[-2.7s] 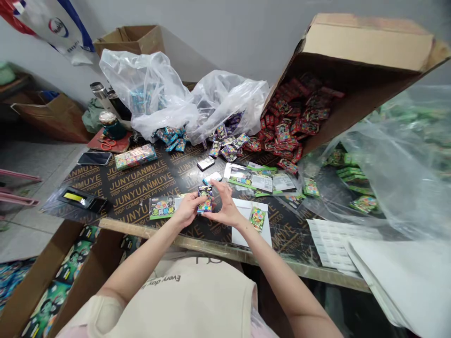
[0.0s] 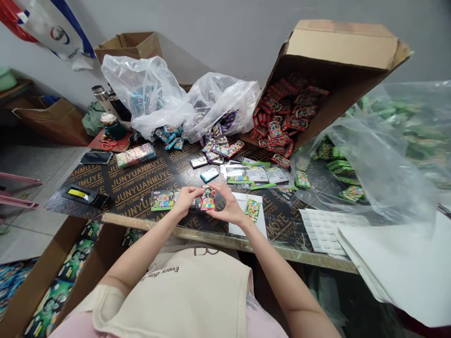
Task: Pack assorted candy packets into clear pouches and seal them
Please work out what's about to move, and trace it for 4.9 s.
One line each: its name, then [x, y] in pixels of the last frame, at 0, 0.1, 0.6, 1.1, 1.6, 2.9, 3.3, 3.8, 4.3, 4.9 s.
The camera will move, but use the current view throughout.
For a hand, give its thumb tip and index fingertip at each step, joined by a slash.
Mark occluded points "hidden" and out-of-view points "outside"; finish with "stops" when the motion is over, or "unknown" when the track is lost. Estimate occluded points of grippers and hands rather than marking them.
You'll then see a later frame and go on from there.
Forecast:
clear pouch with printed card: [175, 200] [173, 201] [185, 200] [189, 197] [181, 193] [193, 195] [215, 207] [215, 208] [219, 210] [219, 211]
green candy packet: [302, 178] [302, 178] [302, 178] [302, 178] [311, 180] [210, 192] hidden hidden hidden hidden
left hand: [204, 188]/[203, 193] [201, 195]/[200, 188] [191, 211]/[194, 179] [195, 206]/[199, 181] [193, 199]/[195, 181] [198, 207]/[197, 175] [206, 183]/[209, 188] [212, 186]/[212, 185] [218, 186]/[215, 186] [219, 194]/[223, 196]
right hand: [208, 209]/[210, 183] [210, 207]/[211, 183] [203, 213]/[204, 184] [239, 183]/[243, 172] [306, 183]/[317, 177] [211, 202]/[216, 177] [225, 178]/[226, 179] [227, 184]/[227, 183] [226, 184]/[228, 187] [251, 184]/[246, 182]

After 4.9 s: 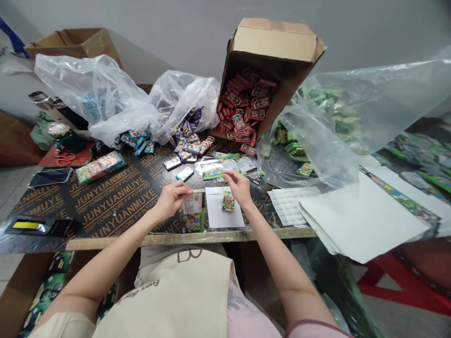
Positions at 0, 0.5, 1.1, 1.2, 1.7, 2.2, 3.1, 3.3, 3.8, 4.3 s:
clear pouch with printed card: [193, 210] [194, 210] [193, 212] [192, 212] [191, 213] [192, 213] [159, 214] [167, 206] [183, 212] [184, 213]
left hand: [191, 193]/[196, 195] [191, 193]/[193, 193] [190, 193]/[192, 194] [190, 193]/[193, 195] [188, 196]/[188, 195] [194, 195]/[191, 195] [176, 221]/[186, 203] [182, 196]/[181, 186] [185, 193]/[184, 190] [186, 196]/[189, 195]
right hand: [222, 177]/[218, 176] [224, 187]/[223, 190] [231, 180]/[229, 182] [226, 176]/[226, 178] [187, 190]/[187, 178] [189, 190]/[192, 170] [231, 187]/[229, 191] [233, 182]/[232, 184] [193, 189]/[193, 180] [196, 192]/[196, 184]

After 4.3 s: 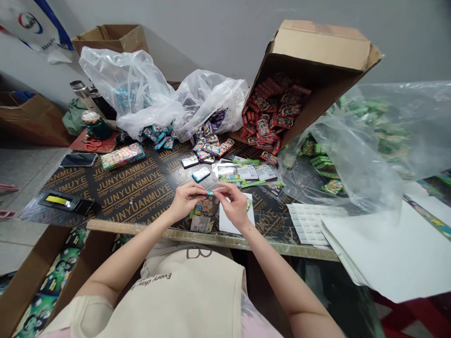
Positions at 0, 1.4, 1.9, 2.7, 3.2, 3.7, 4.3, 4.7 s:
clear pouch with printed card: [204, 212] [203, 211] [149, 187] [128, 153] [120, 153] stops
clear pouch with printed card: hidden [240, 173] [240, 173] [240, 173] [239, 175] [205, 198] [198, 214] [204, 213]
left hand: [205, 196]/[208, 195] [205, 200]/[202, 192] [161, 192]/[165, 183] [128, 161]/[127, 144] [168, 166]/[165, 153] [212, 197]/[216, 188] [205, 207]/[209, 201] [202, 198]/[200, 207]
right hand: [216, 193]/[217, 185] [203, 189]/[211, 184] [207, 198]/[206, 194] [223, 187]/[225, 174] [237, 179]/[234, 171] [212, 195]/[210, 182] [210, 200]/[211, 175] [208, 194]/[206, 192]

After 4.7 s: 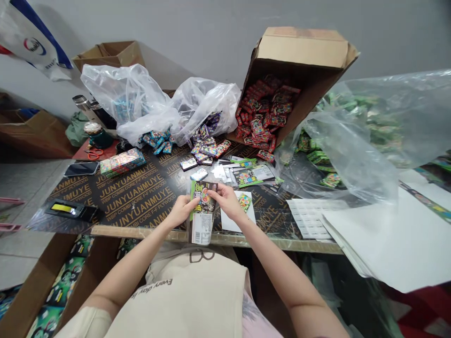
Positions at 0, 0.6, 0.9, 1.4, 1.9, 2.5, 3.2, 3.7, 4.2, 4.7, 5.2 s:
clear pouch with printed card: [203, 212] [204, 200] [207, 209] [210, 205] [209, 210] [210, 212] [172, 200] [169, 201] [177, 202] stops
blue candy packet: [199, 175] [199, 175] [199, 175] [199, 175] [199, 175] [199, 175] [195, 174] [198, 199] [200, 202] hidden hidden
left hand: [200, 198]/[200, 207] [202, 202]/[202, 195] [199, 196]/[204, 194] [199, 183]/[210, 187] [208, 197]/[208, 194] [209, 205]/[208, 201] [167, 189]/[170, 194] [197, 198]/[197, 194] [184, 215]/[187, 184] [191, 212]/[193, 184] [192, 216]/[202, 201]
right hand: [206, 193]/[204, 191] [209, 199]/[208, 191] [218, 183]/[212, 188] [225, 183]/[213, 186] [218, 194]/[214, 194] [219, 202]/[215, 198] [190, 181]/[193, 162] [201, 211]/[200, 186] [201, 213]/[200, 189] [207, 189]/[207, 175] [208, 163]/[209, 151]

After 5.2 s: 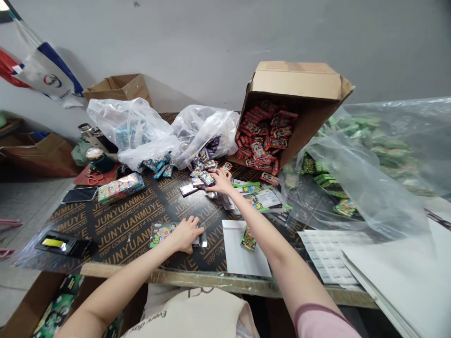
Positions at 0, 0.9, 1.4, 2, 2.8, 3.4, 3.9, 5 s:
purple candy packet: [207, 177] [207, 221] hidden hidden hidden hidden hidden hidden
red candy packet: hidden [214, 182] [214, 182] [200, 196] [204, 236] hidden hidden hidden
green candy packet: hidden [342, 208] [342, 208] [342, 208] [342, 208] [342, 208] hidden [202, 232]
left hand: [190, 252]/[201, 233] [190, 249]/[192, 214] [187, 241]/[183, 206] [189, 215]/[194, 215] [188, 250]/[189, 213] [189, 245]/[197, 221] [190, 247]/[200, 235] [206, 228]/[204, 215]
right hand: [207, 188]/[208, 175] [209, 233]/[208, 212] [201, 232]/[203, 207] [198, 209]/[208, 177] [202, 249]/[201, 215] [276, 193]/[279, 184] [338, 203]/[340, 195] [214, 256]/[216, 232]

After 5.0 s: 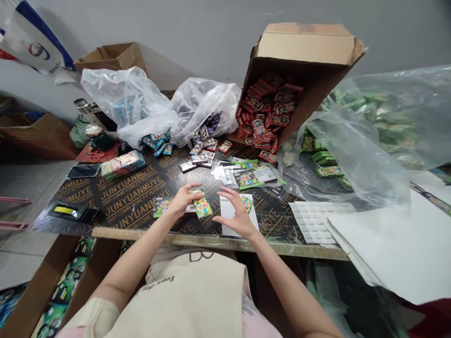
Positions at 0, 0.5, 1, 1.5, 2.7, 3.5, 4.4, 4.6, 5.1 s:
clear pouch with printed card: [175, 206] [179, 206] [194, 198] [199, 210] [202, 212] [195, 201] stops
green candy packet: [246, 203] [246, 203] [246, 203] [246, 203] [246, 203] [264, 213] hidden hidden hidden
white sticker sheet: [240, 216] [240, 216] [240, 216] [240, 216] [240, 216] [243, 219] [237, 205] [234, 207] [232, 221]
green candy packet: [202, 206] [212, 203] hidden hidden hidden hidden hidden hidden hidden
left hand: [205, 195]/[203, 185] [186, 218]/[191, 190] [200, 198]/[188, 180] [193, 188]/[193, 189] [201, 192]/[206, 193] [234, 214]/[236, 216] [225, 204]/[214, 187] [225, 204]/[220, 194] [221, 201]/[216, 203]
right hand: [212, 217]/[215, 198] [209, 214]/[214, 192] [212, 186]/[223, 173] [213, 186]/[218, 178] [241, 189]/[244, 184] [271, 203]/[261, 204] [256, 213]/[254, 200] [249, 214]/[249, 202] [251, 208]/[249, 212]

